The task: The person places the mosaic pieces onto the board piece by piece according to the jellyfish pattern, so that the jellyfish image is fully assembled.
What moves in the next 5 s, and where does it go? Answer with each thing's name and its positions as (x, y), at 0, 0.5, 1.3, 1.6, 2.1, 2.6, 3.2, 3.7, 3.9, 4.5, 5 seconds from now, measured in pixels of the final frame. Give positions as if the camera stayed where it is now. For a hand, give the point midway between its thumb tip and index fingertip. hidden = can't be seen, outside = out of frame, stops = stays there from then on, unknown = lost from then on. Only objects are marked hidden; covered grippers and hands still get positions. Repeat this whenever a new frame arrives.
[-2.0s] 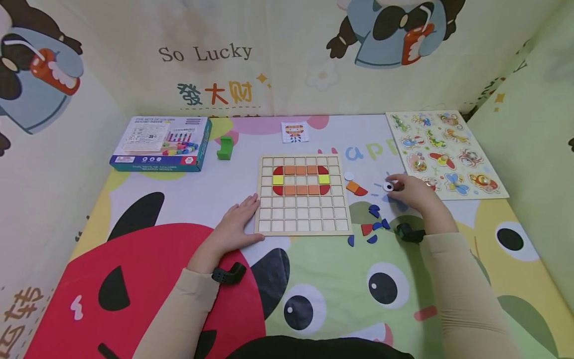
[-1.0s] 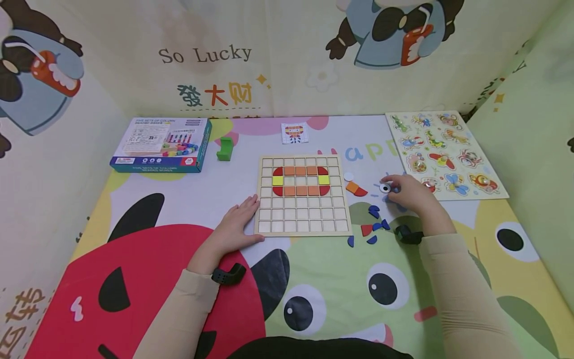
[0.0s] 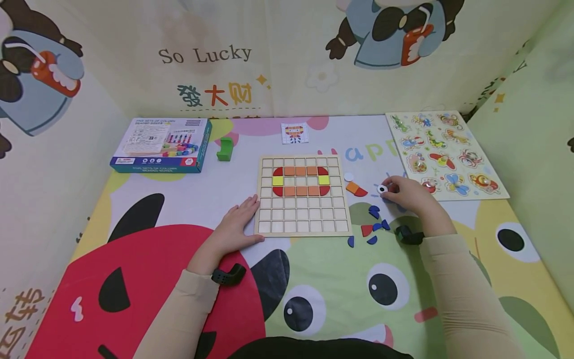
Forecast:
round white eye piece: (382, 189) (381, 189) (341, 172) (317, 175) (314, 179) stops
right hand: (383, 191) (383, 191) (342, 174) (318, 177) (315, 183) (318, 181) (349, 166) (357, 174) (354, 176) (348, 178) (354, 178)

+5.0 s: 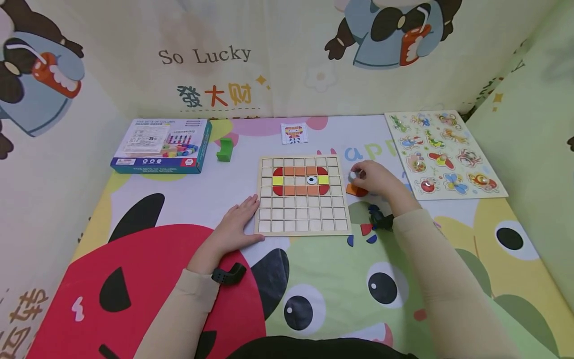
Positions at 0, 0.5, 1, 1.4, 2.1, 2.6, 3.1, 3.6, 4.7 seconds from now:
round white eye piece: (352, 175) (352, 171) (343, 175) (345, 173) (354, 173) (319, 172) (294, 179) (294, 180) (288, 181)
right hand: (353, 177) (349, 172) (343, 175) (343, 172) (349, 175) (314, 172) (290, 181) (292, 181) (295, 174)

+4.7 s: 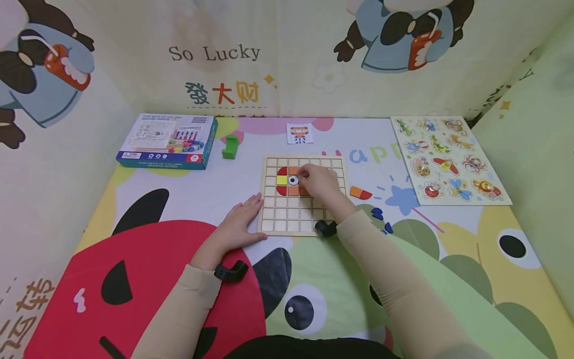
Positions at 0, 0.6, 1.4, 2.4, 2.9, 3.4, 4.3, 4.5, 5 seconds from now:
orange square tile: (355, 191) (355, 191) (355, 191) (356, 192) (357, 192) (333, 186) (306, 201) stops
right hand: (300, 175) (376, 169) (379, 190) (361, 193) (362, 194) (335, 188) (308, 204) (307, 205) (343, 190)

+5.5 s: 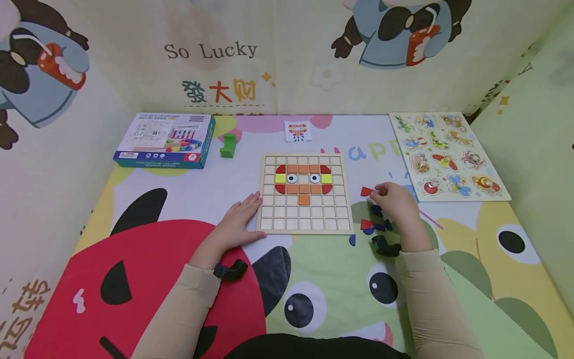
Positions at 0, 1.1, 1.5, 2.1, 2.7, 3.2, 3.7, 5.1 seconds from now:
red quarter-circle tile: (366, 191) (358, 193) (356, 193) (354, 187) (322, 200) (318, 199) stops
right hand: (376, 194) (358, 196) (356, 195) (350, 193) (319, 204) (317, 203) (319, 204) (372, 224)

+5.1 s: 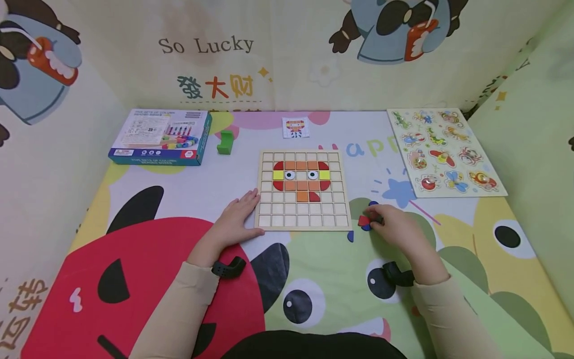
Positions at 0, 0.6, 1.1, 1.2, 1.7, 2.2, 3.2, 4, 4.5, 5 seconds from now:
red quarter-circle tile: (363, 220) (359, 218) (360, 212) (360, 211) (360, 210) (358, 212) (356, 211) (304, 195) (292, 196) (292, 196)
right hand: (370, 221) (361, 219) (364, 214) (364, 215) (365, 216) (359, 211) (360, 214) (308, 199) (296, 199) (296, 198)

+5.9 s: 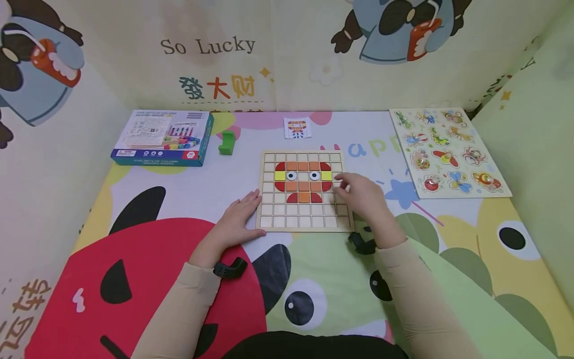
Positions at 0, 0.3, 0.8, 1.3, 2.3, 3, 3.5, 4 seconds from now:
blue semicircle tile: (377, 202) (377, 202) (377, 202) (372, 202) (370, 201) (322, 206) (317, 208) (317, 209)
right hand: (334, 186) (382, 197) (384, 201) (375, 203) (370, 204) (322, 211) (318, 213) (329, 206)

